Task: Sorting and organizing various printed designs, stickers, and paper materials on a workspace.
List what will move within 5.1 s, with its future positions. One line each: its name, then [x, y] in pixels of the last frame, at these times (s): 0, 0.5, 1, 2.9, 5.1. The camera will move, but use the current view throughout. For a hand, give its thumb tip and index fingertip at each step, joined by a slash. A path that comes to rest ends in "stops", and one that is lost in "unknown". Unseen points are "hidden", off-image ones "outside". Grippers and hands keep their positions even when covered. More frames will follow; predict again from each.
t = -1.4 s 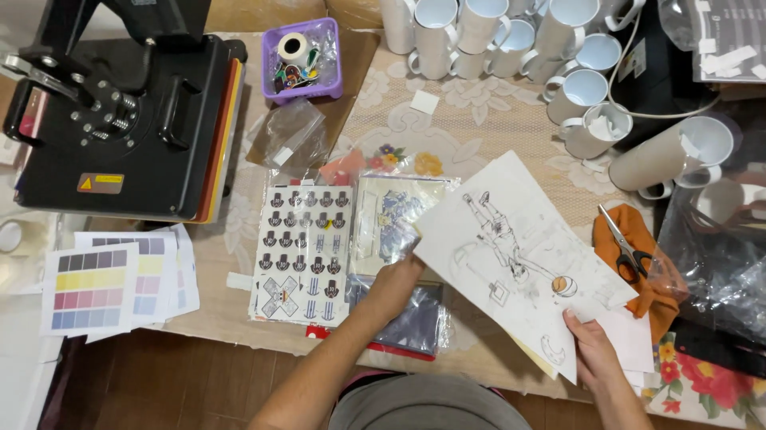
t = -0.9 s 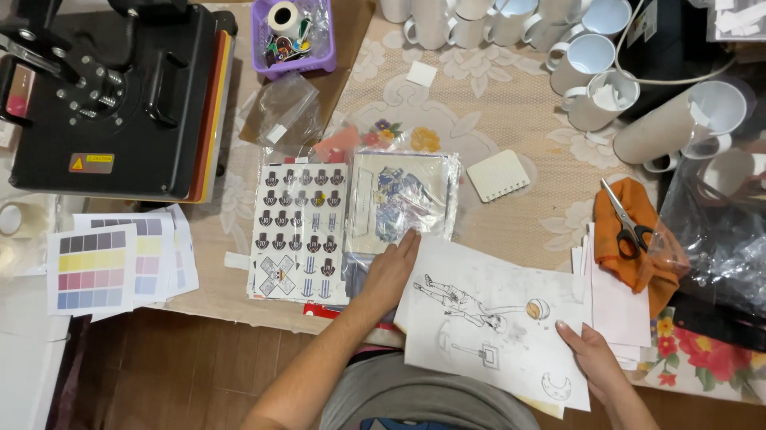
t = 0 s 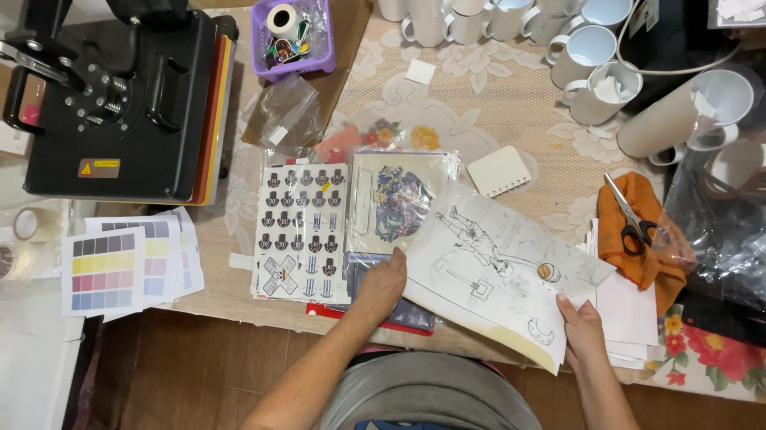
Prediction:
bunch of sheets with basketball player sketch on top: [500, 272] [495, 268] [469, 253] [2, 365] hidden
left hand: [385, 283]/[400, 254] [393, 281]/[406, 254] [395, 287]/[411, 254] [208, 328]/[216, 320] [38, 181]/[54, 160]
right hand: [560, 295]/[560, 291] [547, 305]/[550, 291] [525, 293]/[524, 285] [246, 291]/[220, 275] [303, 273]/[315, 259]

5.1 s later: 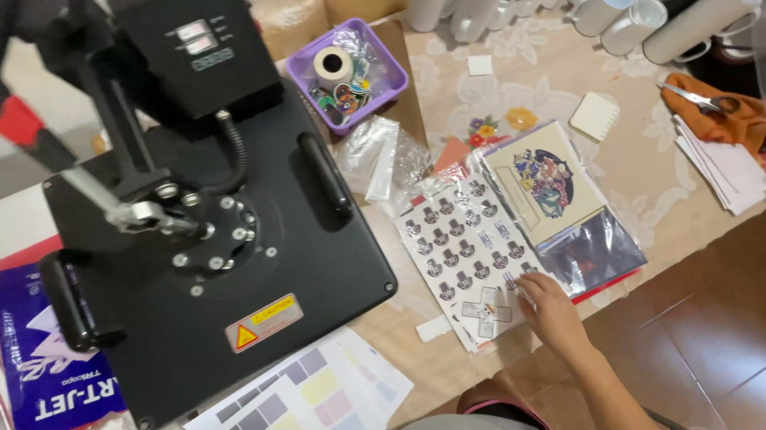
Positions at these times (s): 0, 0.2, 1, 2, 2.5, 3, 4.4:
stack of top-hat sticker sheets: [467, 257] [467, 257] [502, 268] [626, 219] [621, 212] [600, 197] [606, 204]
bundle of clear plastic sleeves with prints: [560, 213] [560, 213] [560, 213] [560, 213] [542, 206] [527, 219] [526, 229]
right hand: [519, 300]/[516, 281] [524, 277]/[533, 243] [528, 242]/[526, 240] [601, 213]/[586, 208] [643, 196]/[642, 196] [625, 188]/[619, 184] [630, 190]/[621, 188]

